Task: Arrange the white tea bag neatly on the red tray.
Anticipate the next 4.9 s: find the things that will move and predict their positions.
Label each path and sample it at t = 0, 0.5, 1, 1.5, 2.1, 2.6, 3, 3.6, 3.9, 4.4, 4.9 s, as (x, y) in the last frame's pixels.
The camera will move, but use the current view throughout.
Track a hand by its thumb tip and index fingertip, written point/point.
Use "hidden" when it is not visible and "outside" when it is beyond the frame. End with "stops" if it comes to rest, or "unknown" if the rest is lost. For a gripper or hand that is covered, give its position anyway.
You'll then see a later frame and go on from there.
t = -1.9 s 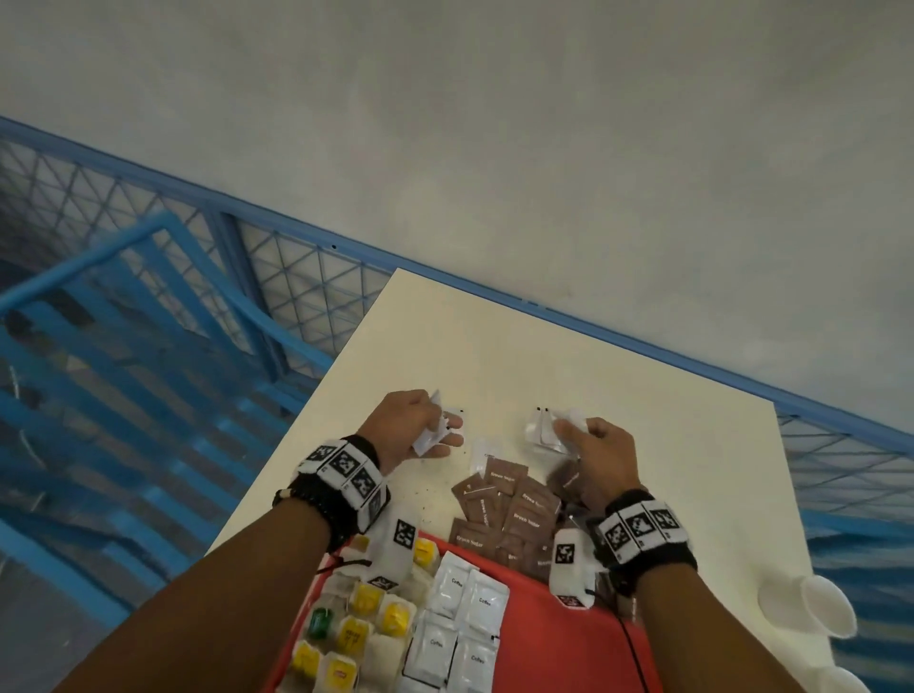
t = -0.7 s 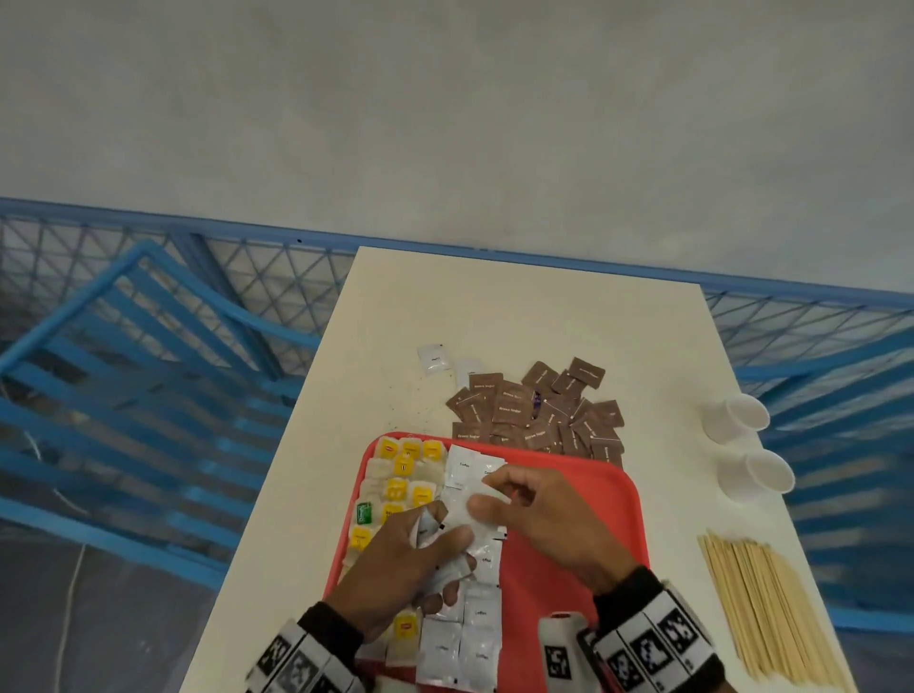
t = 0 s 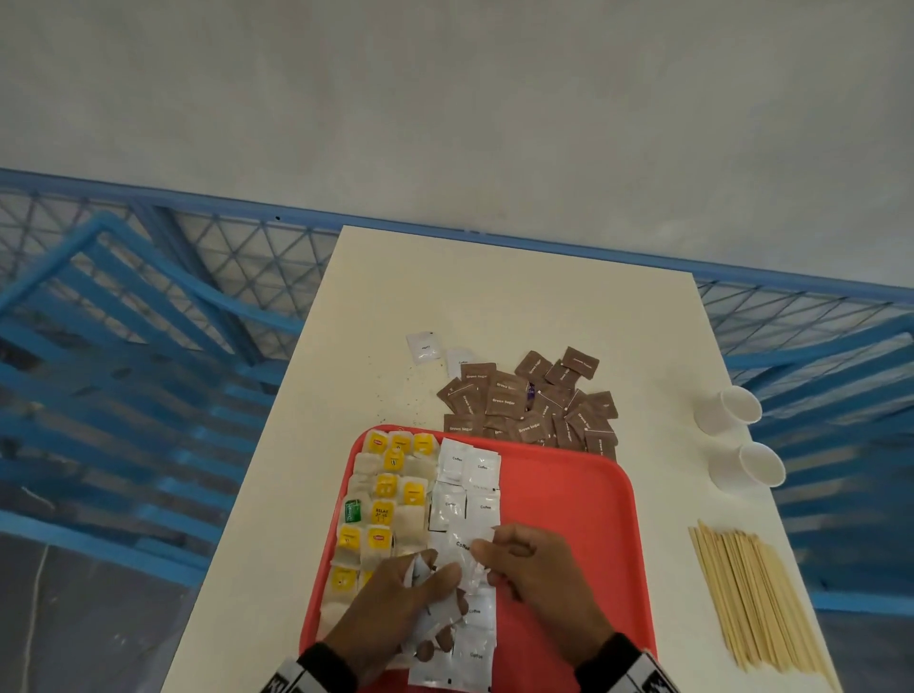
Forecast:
bunch of white sachets: (428, 593) (360, 609) (359, 592) (434, 570) (430, 574) (397, 599) (365, 592) (401, 549) (415, 569) (393, 609) (328, 601)
white sachet: (457, 560) (451, 507) (448, 504) hidden hidden hidden hidden hidden hidden hidden hidden
white sachet: hidden hidden hidden (447, 570) (478, 565) (482, 522) (481, 514) hidden hidden hidden hidden
white sachet: hidden hidden hidden hidden hidden hidden hidden (443, 547) (471, 553) (441, 573) (447, 550)
left hand: (466, 569)/(464, 589) (386, 568)/(381, 583) (376, 576)/(388, 557) (458, 525)/(461, 527) (481, 570)/(452, 571) (429, 586)/(420, 585) (395, 575)/(385, 568) (455, 543)/(441, 524) (455, 562)/(440, 556) (432, 598)/(414, 587) (353, 570)/(352, 573)
right hand: (472, 548)/(481, 560) (468, 502)/(480, 508) (456, 493)/(468, 500) (461, 543)/(470, 542) (463, 519)/(468, 541) (489, 526)/(498, 548) (489, 507)/(500, 521) (447, 529)/(456, 539) (474, 512)/(481, 544) (446, 577)/(461, 595) (459, 553)/(482, 571)

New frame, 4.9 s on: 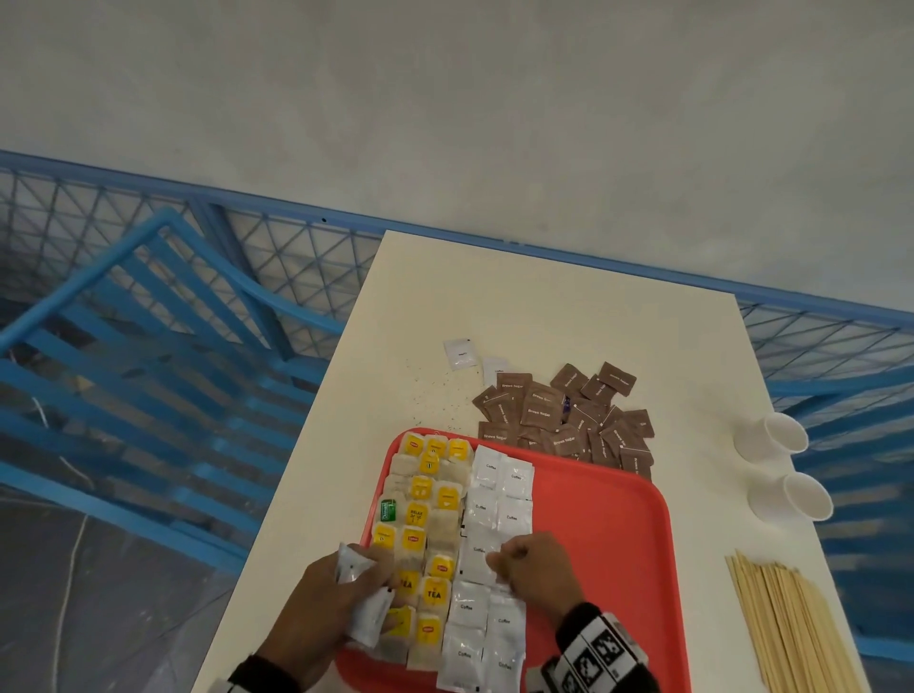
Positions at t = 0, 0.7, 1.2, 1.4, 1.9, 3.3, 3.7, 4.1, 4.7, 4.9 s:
bunch of white sachets: (366, 597) (426, 549) (436, 549) (437, 541) (407, 581) hidden hidden hidden hidden hidden
white sachet: hidden (445, 563) (497, 558) (493, 584) (521, 587) hidden hidden hidden hidden hidden
white sachet: hidden hidden hidden hidden hidden (475, 546) (478, 554) (489, 574) (473, 598) hidden
left hand: (392, 569)/(389, 572) (432, 502)/(457, 509) (478, 542)/(472, 554) (480, 538)/(469, 555) (444, 576)/(425, 613) (456, 547)/(456, 574) (468, 553)/(454, 568) (422, 535)/(416, 577) (401, 558)/(394, 582) (412, 522)/(379, 568)
right hand: (491, 561)/(516, 581) (434, 583)/(466, 558) (519, 552)/(518, 566) (518, 596)/(520, 599) (527, 586)/(539, 604) (499, 560)/(495, 590) (488, 548)/(491, 549) (500, 564)/(506, 578) (486, 593)/(504, 626) (497, 557)/(531, 589)

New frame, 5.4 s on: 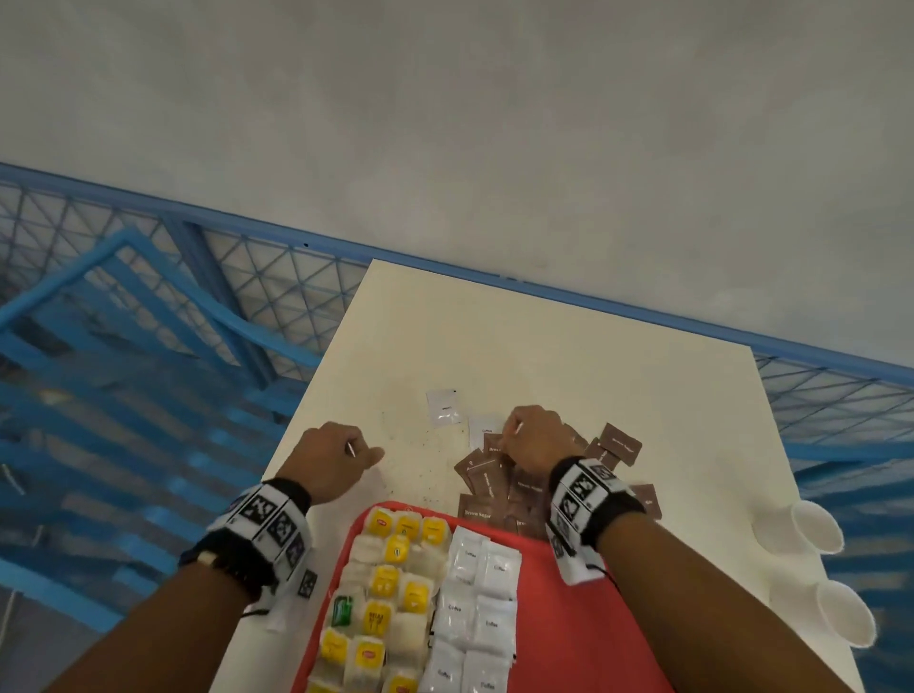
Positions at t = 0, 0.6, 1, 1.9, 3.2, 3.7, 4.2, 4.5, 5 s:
white sachet: (444, 406) (447, 400) (454, 403) (488, 646) outside outside outside outside outside
white sachet: (484, 427) (525, 405) (596, 433) (518, 609) (487, 692) outside outside outside hidden
left hand: (382, 446)/(362, 467) (452, 402)/(435, 372) (455, 419)/(446, 415) (482, 620)/(489, 617) (472, 668)/(471, 673) outside/(371, 692) outside/(383, 680) outside outside
right hand: (509, 436)/(507, 439) (529, 410)/(527, 413) (601, 437)/(595, 432) (523, 637)/(518, 636) (499, 665)/(500, 666) outside outside outside outside

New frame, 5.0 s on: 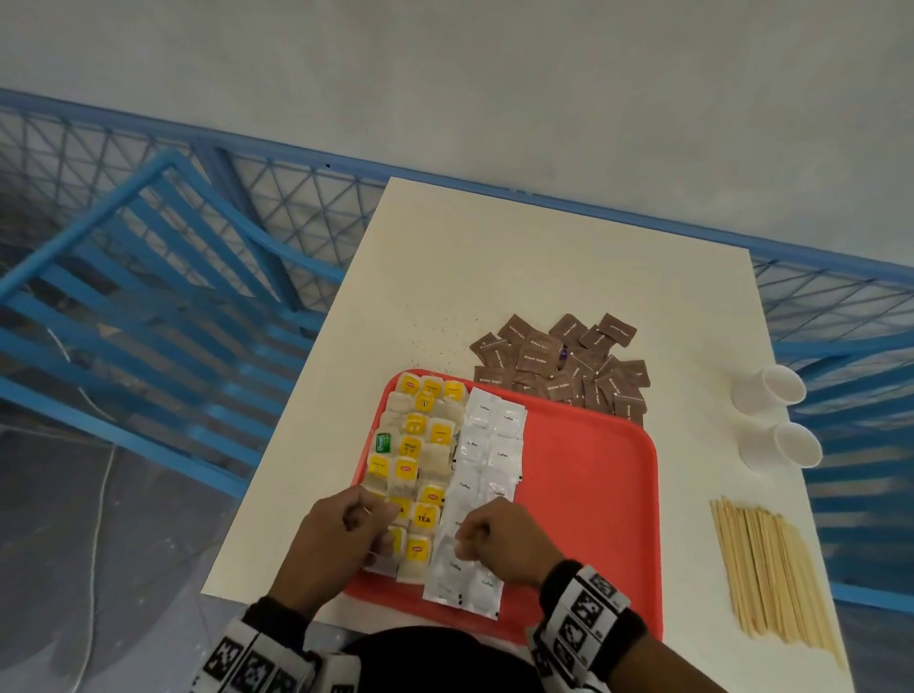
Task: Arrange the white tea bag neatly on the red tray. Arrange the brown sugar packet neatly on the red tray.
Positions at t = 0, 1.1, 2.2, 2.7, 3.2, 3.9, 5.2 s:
stack of brown sugar packets: hidden hidden hidden hidden (541, 352) (523, 398) (518, 502)
left hand: (390, 509)/(385, 527) (439, 433)/(408, 462) (501, 345)/(495, 338) (512, 304)/(502, 306) (540, 299)/(568, 329) (519, 359)/(556, 370) (529, 447)/(539, 478)
right hand: (461, 549)/(461, 548) (487, 502)/(517, 520) (530, 366)/(530, 349) (590, 327)/(593, 333) (568, 335)/(565, 343) (564, 373)/(555, 379) (510, 533)/(541, 505)

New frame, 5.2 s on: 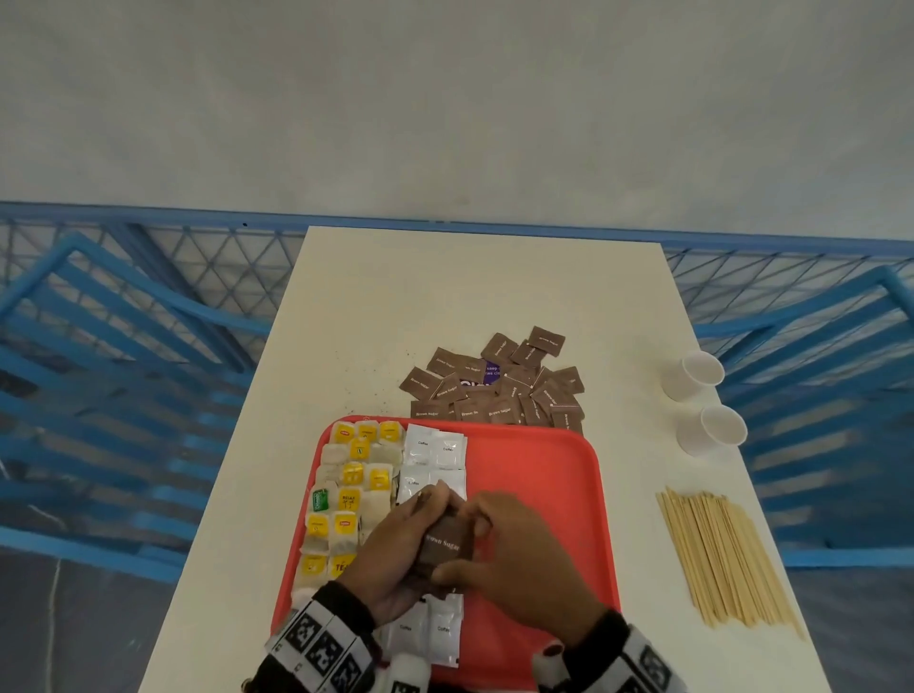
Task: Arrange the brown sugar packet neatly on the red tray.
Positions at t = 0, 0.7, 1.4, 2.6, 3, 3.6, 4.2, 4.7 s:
stack of brown sugar packets: (443, 543) (422, 547) (371, 573) (415, 563) (402, 575) (382, 565) (341, 581) (339, 578)
brown sugar packet: hidden (465, 530) (491, 449) (477, 454) (477, 454) (477, 454) hidden hidden
brown sugar packet: hidden hidden hidden (444, 535) (447, 541) (460, 504) (486, 449) (485, 449)
left hand: (447, 483)/(465, 512) (456, 497)/(445, 518) (395, 532)/(391, 545) (434, 500)/(444, 507) (427, 512)/(440, 528) (399, 516)/(412, 529) (358, 529)/(366, 546) (355, 527)/(366, 543)
right hand: (436, 578)/(465, 542) (479, 534)/(485, 542) (500, 440)/(500, 448) (432, 553)/(452, 543) (472, 517)/(467, 542) (476, 508)/(476, 513) (494, 439)/(507, 452) (487, 443)/(503, 450)

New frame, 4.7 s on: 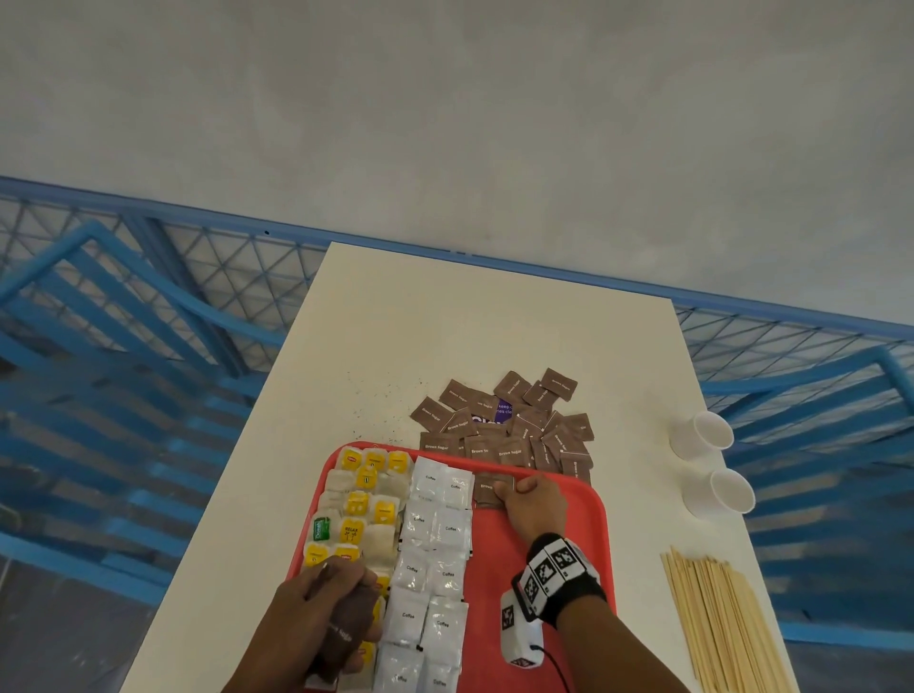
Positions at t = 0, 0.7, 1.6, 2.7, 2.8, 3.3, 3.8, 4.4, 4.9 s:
stack of brown sugar packets: (344, 622) (409, 588) (461, 585) (434, 605) (435, 609) (441, 608) (406, 627) (408, 604) (450, 627)
brown sugar packet: hidden hidden (526, 547) (542, 502) (542, 502) (542, 502) hidden hidden hidden
brown sugar packet: hidden hidden hidden (469, 549) (479, 555) (489, 572) (534, 495) stops
left hand: (365, 567)/(374, 585) (411, 532)/(439, 535) (482, 551)/(474, 549) (465, 570)/(467, 549) (466, 564)/(470, 557) (470, 554)/(473, 571) (432, 575)/(437, 593) (396, 521)/(440, 562) (473, 562)/(474, 587)
right hand: (495, 484)/(511, 493) (428, 555)/(453, 525) (537, 542)/(535, 549) (468, 563)/(469, 568) (482, 563)/(485, 580) (508, 554)/(498, 574) (541, 498)/(548, 515) (497, 520)/(516, 537) (470, 595)/(494, 605)

